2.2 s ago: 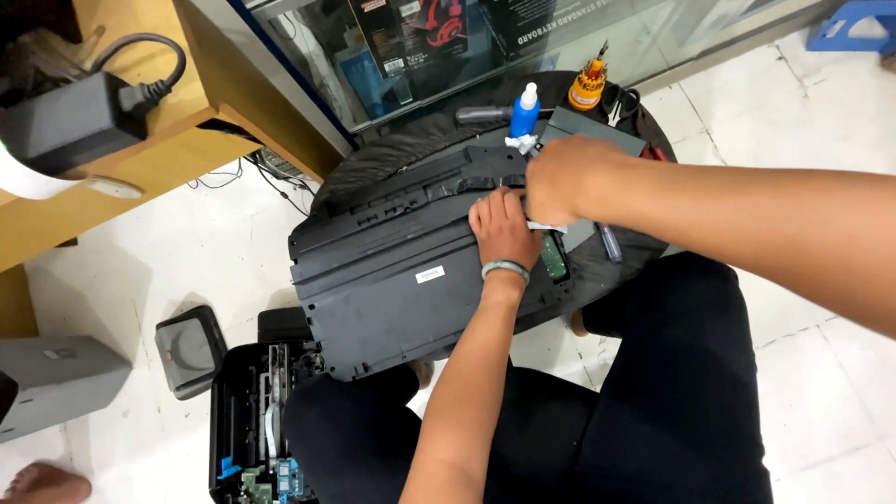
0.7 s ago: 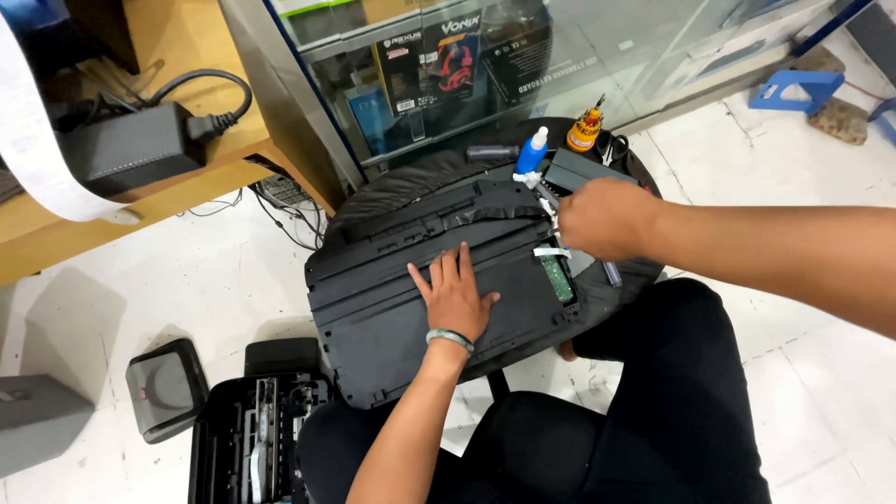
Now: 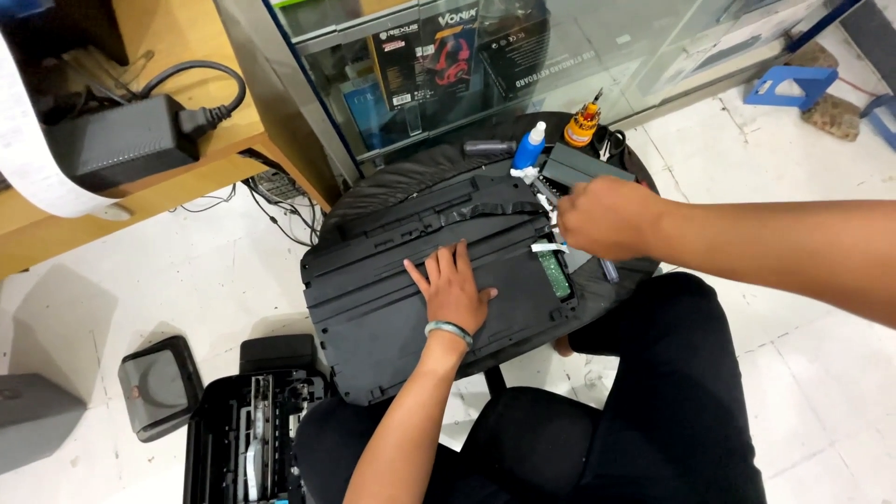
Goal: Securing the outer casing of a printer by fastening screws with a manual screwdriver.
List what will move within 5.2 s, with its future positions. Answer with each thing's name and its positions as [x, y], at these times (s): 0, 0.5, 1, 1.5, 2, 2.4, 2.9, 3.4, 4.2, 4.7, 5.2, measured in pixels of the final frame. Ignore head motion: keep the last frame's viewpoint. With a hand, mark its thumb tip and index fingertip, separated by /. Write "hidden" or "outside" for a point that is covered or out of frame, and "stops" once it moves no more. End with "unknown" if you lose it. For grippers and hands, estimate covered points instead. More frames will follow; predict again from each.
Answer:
right hand: [588, 219]/[596, 227] [587, 221]/[599, 223] [564, 225]/[578, 228] [590, 225]/[596, 226] [570, 222]/[585, 231] [571, 228]/[581, 230] [557, 234]/[571, 246] [561, 218]/[556, 205] [550, 224]/[553, 225] [559, 217]/[574, 212] [547, 215]/[566, 202]

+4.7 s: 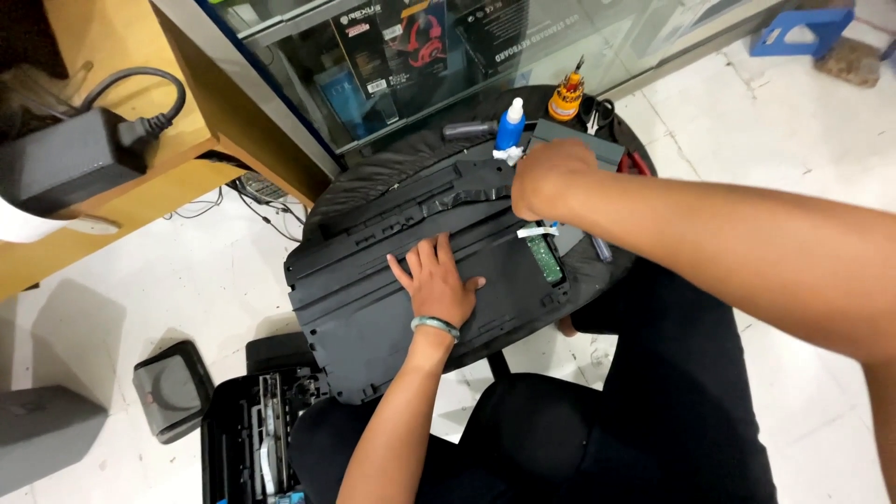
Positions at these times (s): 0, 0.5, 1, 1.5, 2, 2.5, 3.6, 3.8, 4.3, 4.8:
black-handled screwdriver: hidden hidden hidden [559, 170] [594, 255] [556, 304] [519, 297] [562, 317] [618, 360] [625, 358]
left hand: [477, 282]/[443, 237] [476, 284]/[443, 239] [477, 283]/[443, 238] [476, 283]/[442, 236] [492, 299]/[503, 255] [557, 336]/[549, 287] [525, 338]/[536, 338] [554, 351]/[565, 354] [581, 373]/[591, 375] [584, 373]/[593, 370]
right hand: [544, 200]/[559, 193] [529, 199]/[550, 183] [525, 216]/[560, 186] [561, 194]/[565, 163] [607, 249]/[643, 204] [535, 316]/[559, 282] [673, 192]/[674, 179] [648, 191]/[647, 185] [651, 191]/[647, 189] [651, 194]/[646, 193]

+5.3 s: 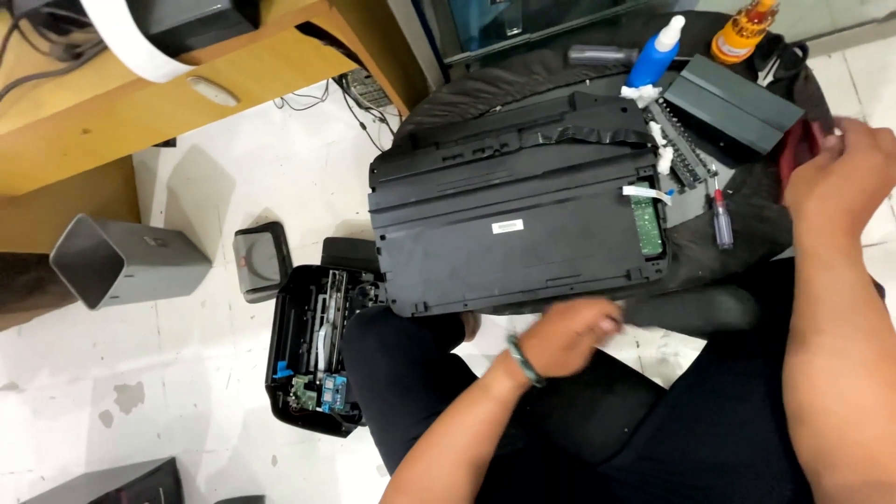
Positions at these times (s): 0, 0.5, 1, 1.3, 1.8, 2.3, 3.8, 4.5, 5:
black-handled screwdriver: [679, 309] [256, 203] [301, 198] [286, 207] [281, 209] [287, 208] [297, 210] stops
left hand: [611, 322]/[618, 329] [296, 232]/[326, 241] [322, 233]/[353, 230] [308, 237]/[340, 233] [303, 236]/[337, 236] [307, 237]/[340, 238] [318, 236]/[350, 238] stops
right hand: [838, 145]/[834, 120] [685, 172]/[680, 165] [381, 228]/[373, 229] [364, 221]/[364, 228] [369, 227]/[370, 234] [379, 232]/[373, 238] [368, 231]/[365, 240] [383, 244]/[370, 239] [390, 242]/[370, 233]

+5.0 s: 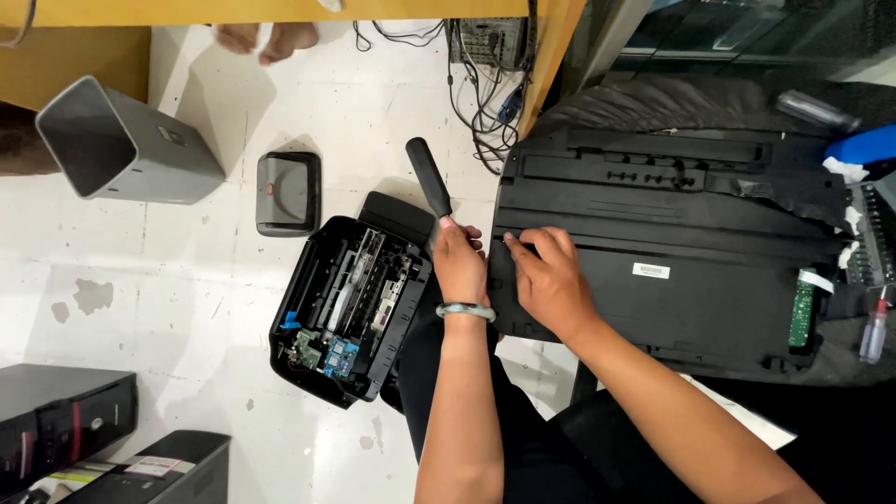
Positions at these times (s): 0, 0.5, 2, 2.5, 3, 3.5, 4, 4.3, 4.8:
black-handled screwdriver: [430, 181] [435, 179] [555, 177] [483, 180] [480, 180] [503, 191] [510, 202] hidden hidden
left hand: [442, 220]/[478, 236] [445, 219]/[481, 235] [517, 240]/[526, 252] [495, 229]/[504, 213] [493, 228]/[499, 214] [503, 231]/[508, 222] [499, 236]/[511, 226] [488, 240]/[504, 232] [495, 246]/[498, 238]
right hand: [524, 254]/[505, 238] [516, 261]/[503, 244] [544, 196]/[562, 104] [459, 216]/[451, 183] [457, 212]/[448, 185] [476, 226]/[472, 191] [495, 240]/[490, 197] [485, 253]/[471, 200] [478, 247]/[504, 231]

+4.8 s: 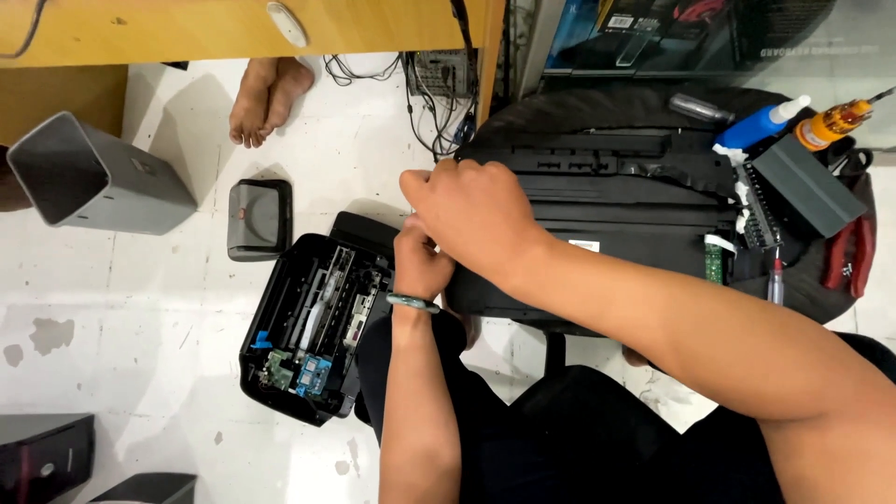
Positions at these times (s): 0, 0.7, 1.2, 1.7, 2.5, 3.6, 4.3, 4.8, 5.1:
left hand: [446, 234]/[448, 226] [464, 229]/[445, 201] [456, 237]/[448, 223] [462, 239]/[446, 225] [458, 237]/[446, 226] [462, 235]/[451, 224] [455, 234]/[449, 228] [455, 235]/[453, 234] [455, 233]/[455, 233]
right hand: [421, 219]/[438, 194] [436, 206]/[450, 213] [458, 214]/[471, 230] [480, 235]/[490, 220] [476, 213]/[467, 200] [431, 180]/[442, 198] [448, 219]/[455, 226] [452, 216]/[452, 219] [461, 233]/[444, 193]

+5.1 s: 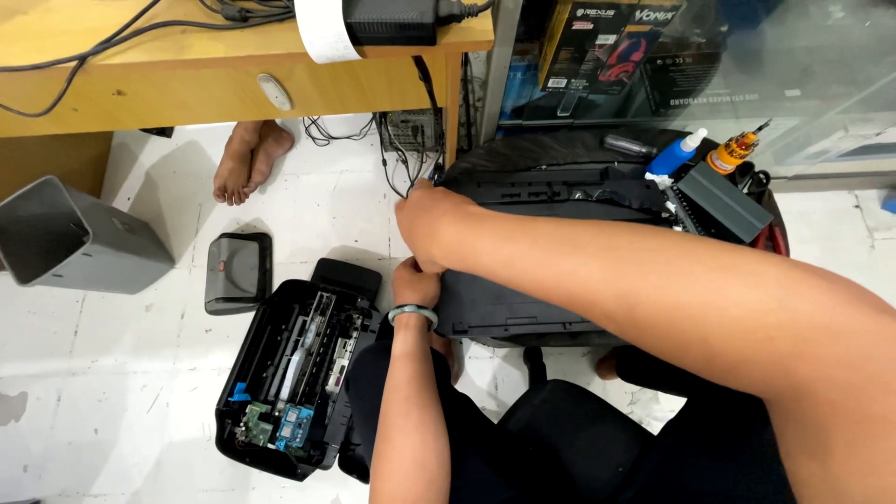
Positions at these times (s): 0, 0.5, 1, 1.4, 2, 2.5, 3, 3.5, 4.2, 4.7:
left hand: [431, 261]/[430, 263] [436, 264]/[428, 260] [431, 264]/[430, 261] [438, 252]/[428, 238] [412, 213]/[439, 224] [424, 226]/[434, 228] [436, 269]/[432, 261] [429, 267]/[428, 268] [427, 240]/[446, 244] [439, 261]/[433, 266]
right hand: [436, 251]/[418, 219] [444, 266]/[435, 230] [429, 251]/[433, 242] [415, 240]/[426, 254] [414, 250]/[424, 257] [429, 231]/[435, 240] [429, 255]/[429, 255] [429, 249]/[430, 223] [421, 259]/[417, 261] [418, 241]/[414, 230]

